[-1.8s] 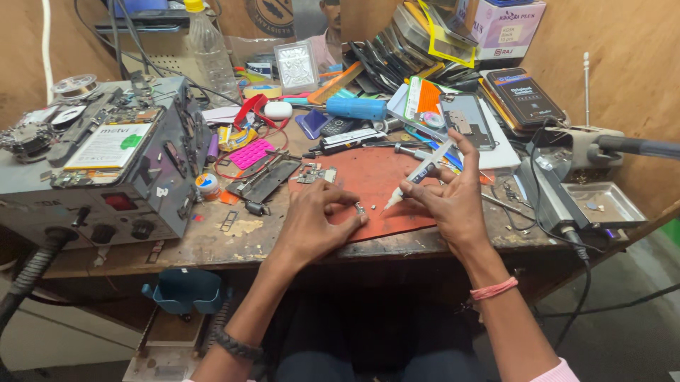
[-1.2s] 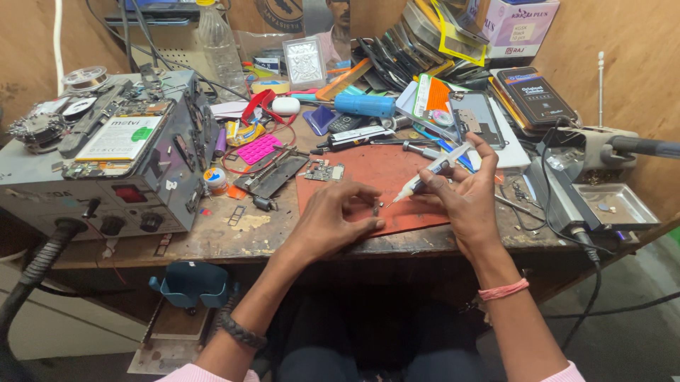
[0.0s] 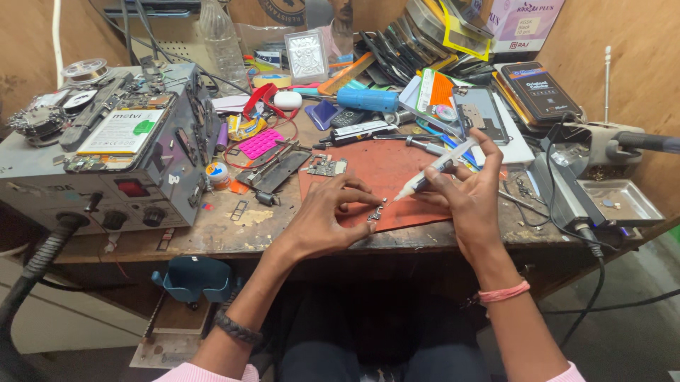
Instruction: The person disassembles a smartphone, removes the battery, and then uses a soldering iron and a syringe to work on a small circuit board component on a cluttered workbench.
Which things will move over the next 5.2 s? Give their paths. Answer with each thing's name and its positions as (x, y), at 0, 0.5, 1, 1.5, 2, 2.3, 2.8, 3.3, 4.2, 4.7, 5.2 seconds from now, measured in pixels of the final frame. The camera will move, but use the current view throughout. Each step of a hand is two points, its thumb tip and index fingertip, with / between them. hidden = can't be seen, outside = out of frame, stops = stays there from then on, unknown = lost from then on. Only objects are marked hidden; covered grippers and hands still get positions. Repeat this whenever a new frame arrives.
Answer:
white flux syringe: (432, 171) (439, 173) (422, 178) (418, 179) (417, 181) (416, 180) (417, 181) (417, 180) (417, 181) (411, 181) (410, 182)
left hand: (370, 225)/(376, 203) (365, 240)/(390, 216) (357, 230)/(371, 205) (365, 233)/(367, 214) stops
right hand: (431, 173)/(472, 131) (439, 173)/(479, 132) (418, 185)/(454, 133) (413, 188)/(448, 135) (410, 188)/(446, 138) (411, 188)/(447, 139) (411, 187)/(450, 139) (413, 188)/(450, 139) (412, 188)/(446, 139) stops

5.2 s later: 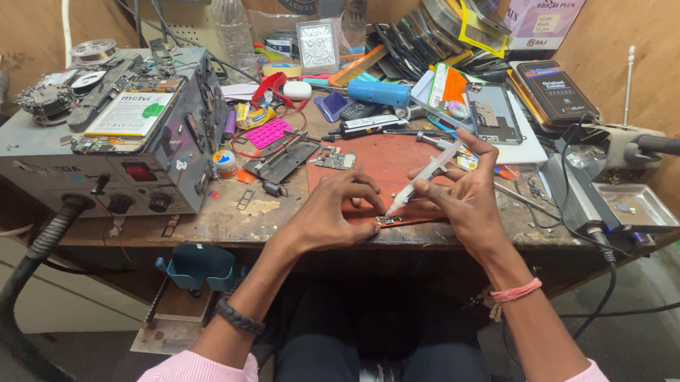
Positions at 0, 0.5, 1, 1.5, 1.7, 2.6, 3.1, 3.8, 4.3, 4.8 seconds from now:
white flux syringe: (423, 177) (422, 178) (425, 175) (425, 176) (424, 177) (423, 177) (423, 177) (424, 177) (431, 175) (449, 168)
left hand: (372, 228)/(377, 212) (373, 228)/(378, 211) (373, 227)/(376, 212) (373, 227)/(377, 209) (373, 225)/(379, 209) (372, 226)/(379, 205) (374, 227)/(382, 208) (374, 228)/(381, 210) (374, 228)/(380, 210) (386, 231)/(382, 214)
right hand: (420, 185)/(458, 135) (419, 186)/(457, 135) (420, 184)/(459, 136) (421, 186)/(460, 136) (419, 186)/(459, 135) (419, 187)/(457, 136) (420, 186)/(458, 136) (419, 185)/(459, 136) (429, 179)/(471, 133) (449, 169)/(494, 133)

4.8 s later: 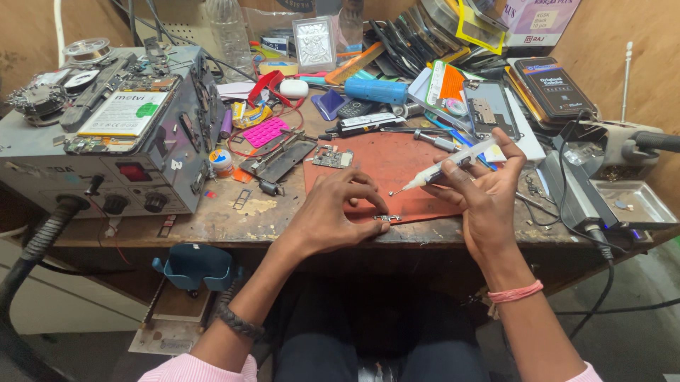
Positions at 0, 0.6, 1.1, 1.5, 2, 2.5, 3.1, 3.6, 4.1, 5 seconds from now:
white flux syringe: (447, 166) (445, 170) (439, 175) (435, 176) (432, 177) (433, 177) (434, 176) (434, 177) (436, 176) (439, 175)
right hand: (448, 167)/(493, 130) (441, 174)/(486, 133) (435, 179)/(478, 133) (430, 182)/(469, 132) (426, 183)/(464, 133) (428, 185)/(466, 135) (429, 183)/(468, 134) (429, 184)/(467, 135) (430, 182)/(472, 133) (433, 179)/(476, 132)

